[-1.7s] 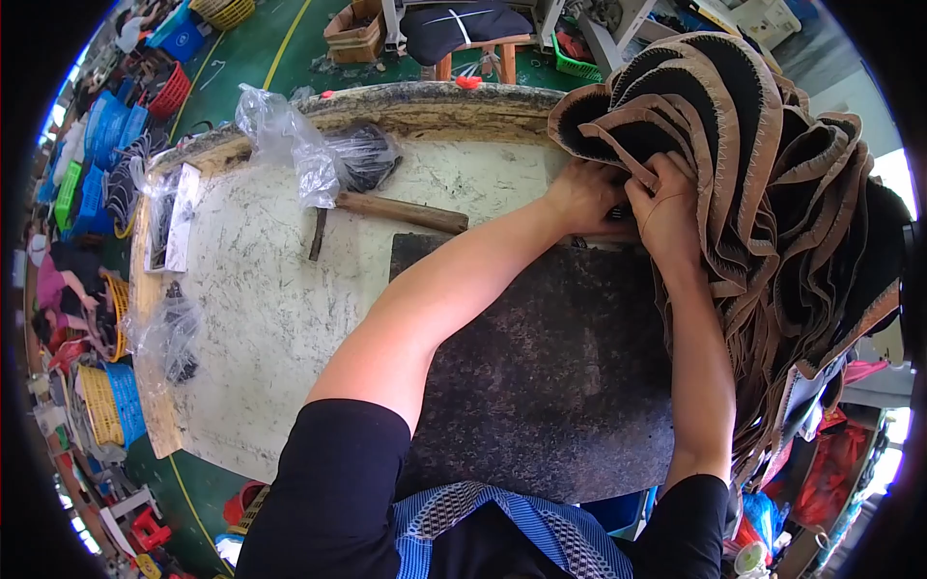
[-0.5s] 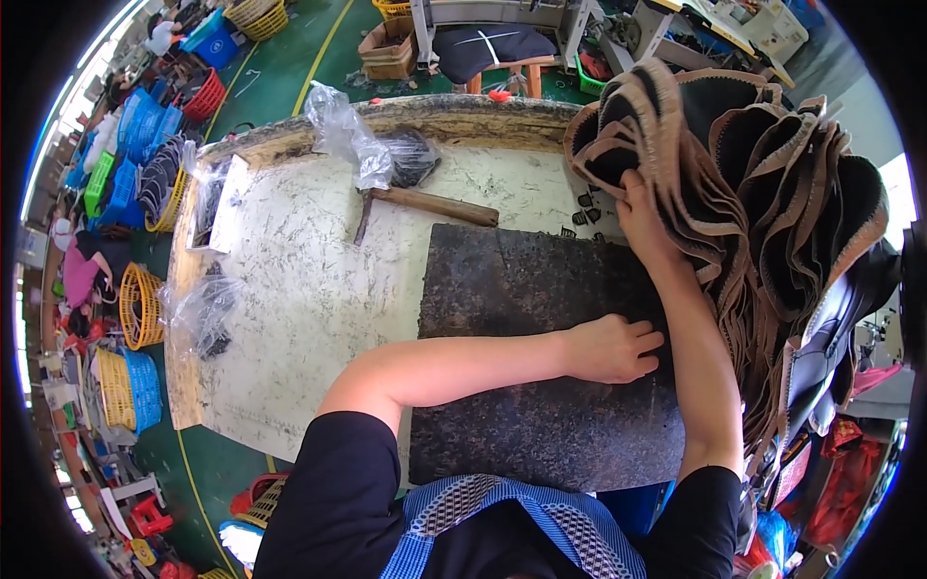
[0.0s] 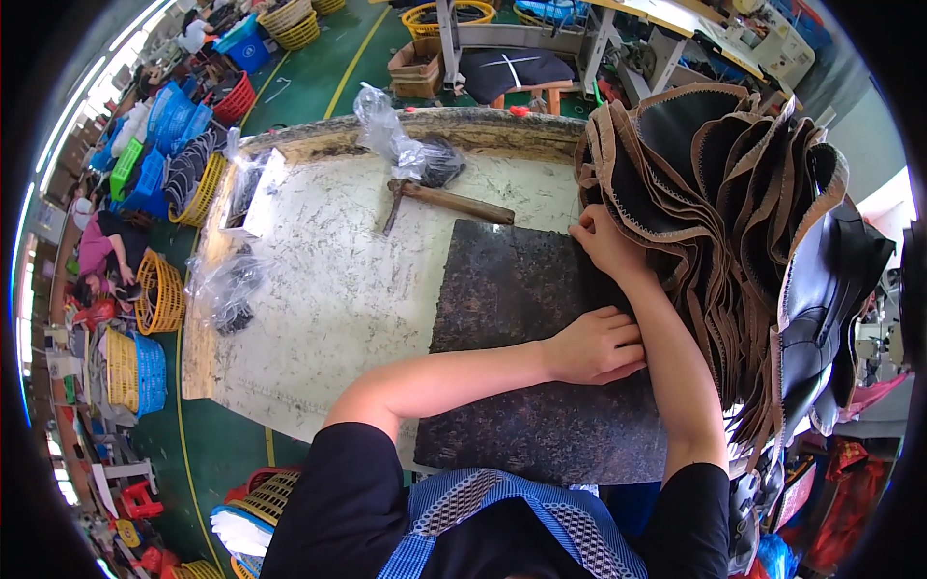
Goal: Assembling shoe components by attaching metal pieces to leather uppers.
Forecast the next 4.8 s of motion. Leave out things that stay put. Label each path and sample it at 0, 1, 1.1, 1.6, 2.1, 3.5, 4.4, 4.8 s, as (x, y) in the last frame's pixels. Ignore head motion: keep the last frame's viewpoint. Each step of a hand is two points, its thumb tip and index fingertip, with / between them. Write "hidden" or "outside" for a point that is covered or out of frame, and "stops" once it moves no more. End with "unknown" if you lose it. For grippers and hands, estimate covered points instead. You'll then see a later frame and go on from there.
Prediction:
small metal buckle: hidden (578, 392) (570, 389) (587, 425) (592, 447) (571, 463) (586, 493) (692, 493)
handful of metal buckles: (630, 347) (612, 352) stops
left hand: (636, 366)/(643, 355) (572, 398)/(571, 387) (561, 399)/(554, 387) (576, 416)/(577, 413) (587, 436)/(590, 442) (567, 472)/(565, 459) (577, 501)/(587, 494) (801, 347)/(836, 348)
right hand: (575, 228)/(588, 226) (585, 391)/(585, 388) (579, 397)/(581, 389) (589, 429)/(597, 423) (596, 454)/(599, 446) (573, 455)/(570, 448) (593, 486)/(584, 484) (693, 500)/(695, 488)

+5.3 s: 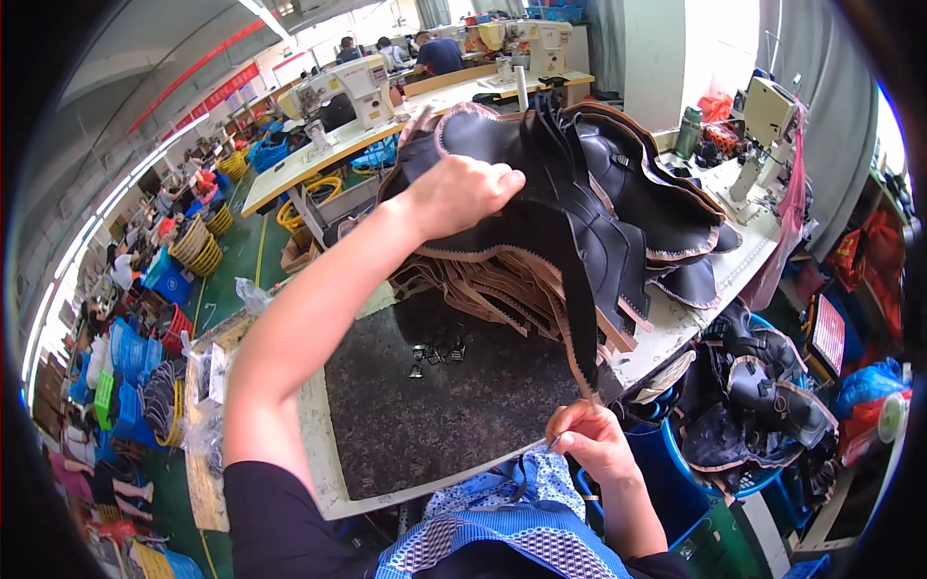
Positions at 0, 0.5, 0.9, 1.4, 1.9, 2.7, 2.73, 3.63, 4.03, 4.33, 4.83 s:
black leather shoe upper: (529, 210) (411, 427) (383, 472) (368, 484) (390, 480) (382, 454) (385, 456) (373, 446) (375, 441) stops
small metal buckle: (556, 440) (457, 414) (389, 443) (393, 442) (415, 452) (416, 444) (415, 446) (406, 461) (400, 465) stops
left hand: (491, 206)/(492, 191) (399, 429)/(383, 413) (384, 467)/(352, 457) (366, 460)/(349, 452) (394, 468)/(389, 451) (398, 468)/(363, 428) (399, 470)/(363, 428) (406, 471)/(351, 426) (404, 475)/(361, 444) (405, 475)/(370, 454) (408, 479)/(381, 460)
right hand: (562, 443)/(558, 432) (469, 418)/(468, 407) (396, 439)/(391, 430) (395, 440)/(394, 431) (415, 450)/(417, 444) (416, 441)/(415, 434) (416, 442)/(414, 435) (416, 457)/(413, 445) (411, 465)/(408, 454) stops

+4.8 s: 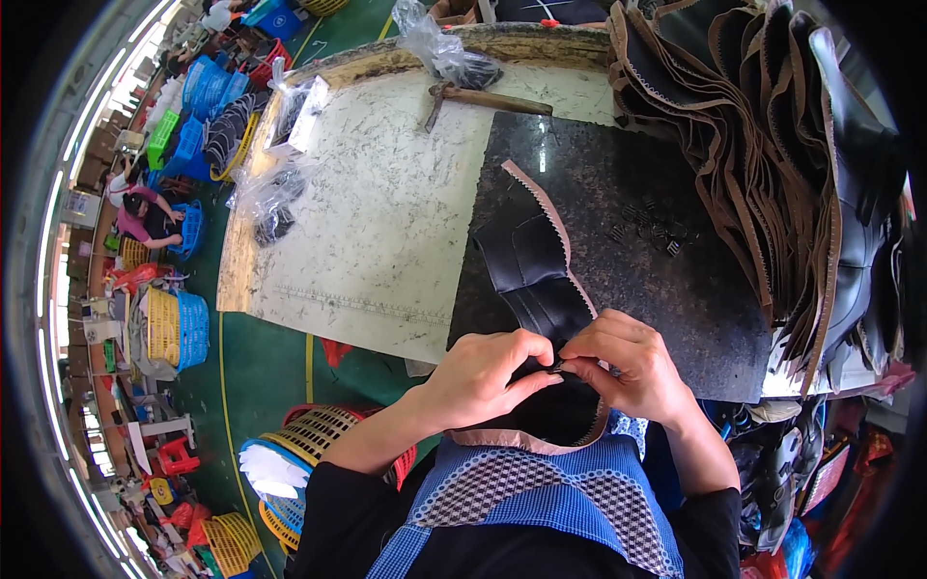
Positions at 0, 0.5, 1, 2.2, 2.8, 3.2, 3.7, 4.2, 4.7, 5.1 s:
black leather shoe upper: (547, 311) (540, 316) (552, 313) (545, 294) (548, 313) (549, 307) (565, 296) (574, 287) (583, 291) (578, 270)
small metal buckle: (556, 368) (557, 366) (558, 369) (564, 368) (568, 388) (567, 390) (571, 369) (569, 363) (573, 344) (553, 330)
left hand: (555, 382)/(545, 351) (555, 373)/(516, 348) (551, 370)/(546, 364) (552, 378)/(556, 352) (560, 391)/(559, 371) (556, 396)/(559, 374) (563, 377)/(548, 368) (563, 371)/(554, 353) (568, 351)/(568, 324) (546, 343)/(544, 296)
right hand: (575, 368)/(572, 353) (566, 370)/(572, 357) (565, 376)/(572, 367) (566, 376)/(576, 363) (570, 393)/(590, 383) (570, 398)/(587, 387) (585, 377)/(587, 360) (579, 370)/(583, 356) (575, 352)/(579, 308) (559, 333)/(565, 314)

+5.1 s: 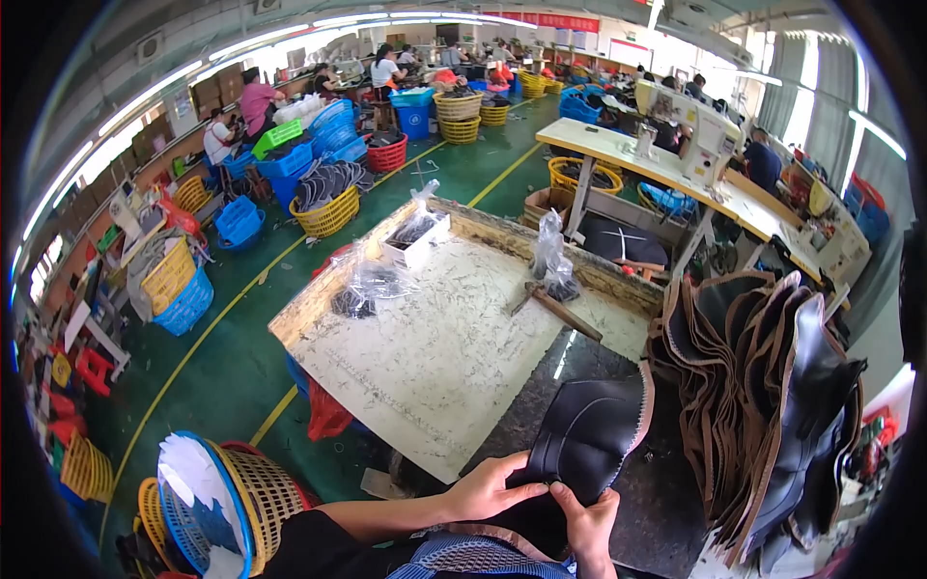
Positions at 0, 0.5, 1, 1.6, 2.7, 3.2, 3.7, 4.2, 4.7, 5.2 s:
black leather shoe upper: (582, 449) (586, 440) (596, 436) (591, 432) (401, 319) (373, 328) stops
small metal buckle: hidden hidden hidden hidden (648, 456) (636, 470) (613, 472) (598, 501) (595, 483) (591, 463)
left hand: (546, 487)/(555, 458) (550, 480)/(552, 455) (554, 477)/(569, 441) (555, 467)/(544, 455) (452, 338)/(460, 305) (622, 469)/(631, 468) (606, 474)/(603, 472) (589, 511)/(579, 504) (582, 526)/(576, 518) (582, 468)/(589, 464)
right hand: (555, 485)/(563, 475) (563, 475)/(563, 460) (564, 474)/(577, 440) (569, 460)/(579, 443) (647, 470)/(654, 461) (629, 476)/(649, 467) (618, 474)/(615, 475) (604, 501)/(598, 502) (604, 513)/(595, 517) (624, 466)/(619, 458)

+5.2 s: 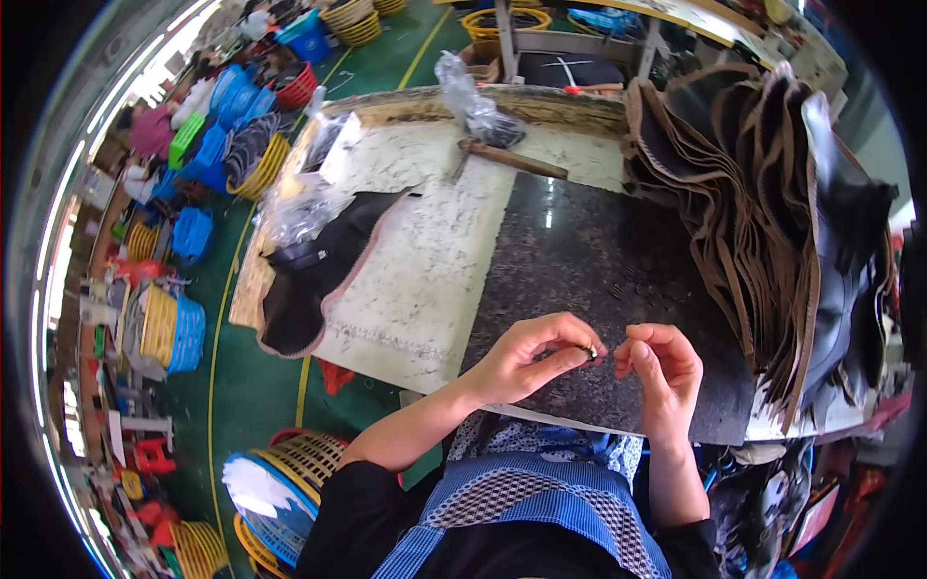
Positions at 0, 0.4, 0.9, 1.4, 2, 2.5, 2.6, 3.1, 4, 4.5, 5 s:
black leather shoe upper: (844, 246) (844, 246) (844, 246) (844, 246) (844, 246) (829, 280) (839, 288) (547, 382) (559, 336) (550, 331) (571, 324)
small metal buckle: (592, 352) (602, 381) (602, 381) (638, 379) (782, 409) (737, 447) (743, 444) (606, 394) (572, 392) (572, 400) (572, 401)
left hand: (584, 361)/(591, 355) (584, 388)/(585, 379) (581, 384)/(584, 374) (606, 388)/(631, 363) (785, 361)/(807, 348) (829, 234)/(835, 236) (825, 225)/(843, 229) (559, 367)/(569, 334) (559, 390)/(524, 372) (549, 400)/(541, 376) (565, 401)/(551, 376)
right hand: (636, 347)/(627, 337) (613, 373)/(598, 368) (615, 369)/(602, 366) (632, 380)/(625, 370) (750, 402)/(752, 392) (717, 431)/(717, 421) (719, 431)/(722, 417) (609, 380)/(616, 372) (579, 380)/(583, 368) (573, 394)/(583, 386) (576, 393)/(588, 382)

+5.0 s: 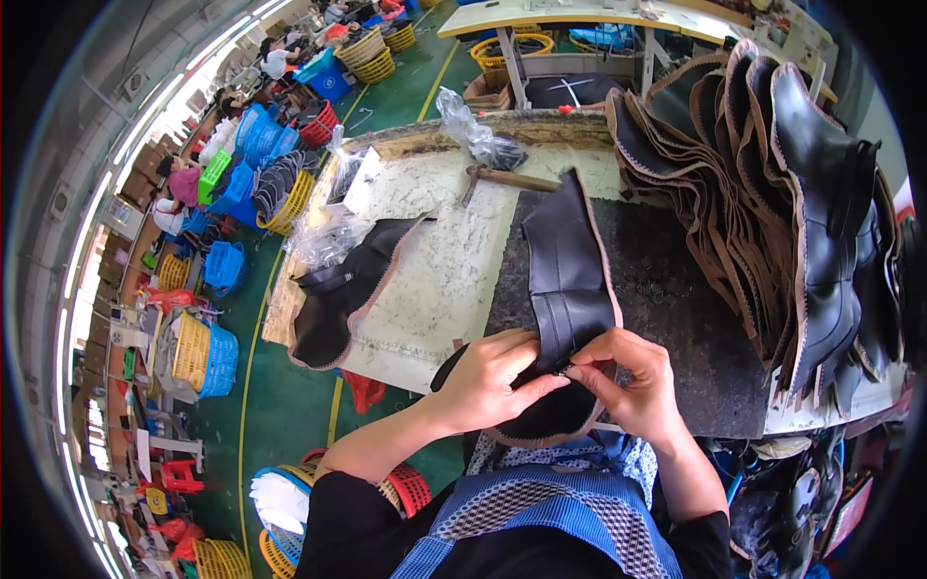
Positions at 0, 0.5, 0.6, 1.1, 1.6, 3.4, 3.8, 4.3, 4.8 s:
black leather shoe upper: (568, 311) (590, 321) (584, 321) (580, 332) (601, 327) (408, 282) (394, 278) (394, 278) (344, 293)
small metal buckle: (562, 372) (570, 362) (562, 359) (566, 362) (573, 355) hidden (410, 245) (410, 245) (349, 282)
small metal buckle: hidden hidden hidden hidden hidden (632, 283) (612, 337) (633, 343) (614, 321)
left hand: (564, 381)/(549, 358) (561, 370)/(552, 356) (557, 368)/(550, 350) (565, 371)/(559, 346) (565, 364)/(551, 346) (401, 248)/(395, 222) (605, 334)/(612, 348) (402, 265)/(364, 250) (316, 276)/(303, 255)
right hand: (576, 375)/(585, 362) (574, 369)/(577, 340) (569, 367)/(572, 342) (574, 364)/(579, 322) (584, 359)/(591, 325) (631, 292)/(635, 283) (622, 337)/(618, 334) (641, 329)/(640, 332) (627, 311)/(620, 311)

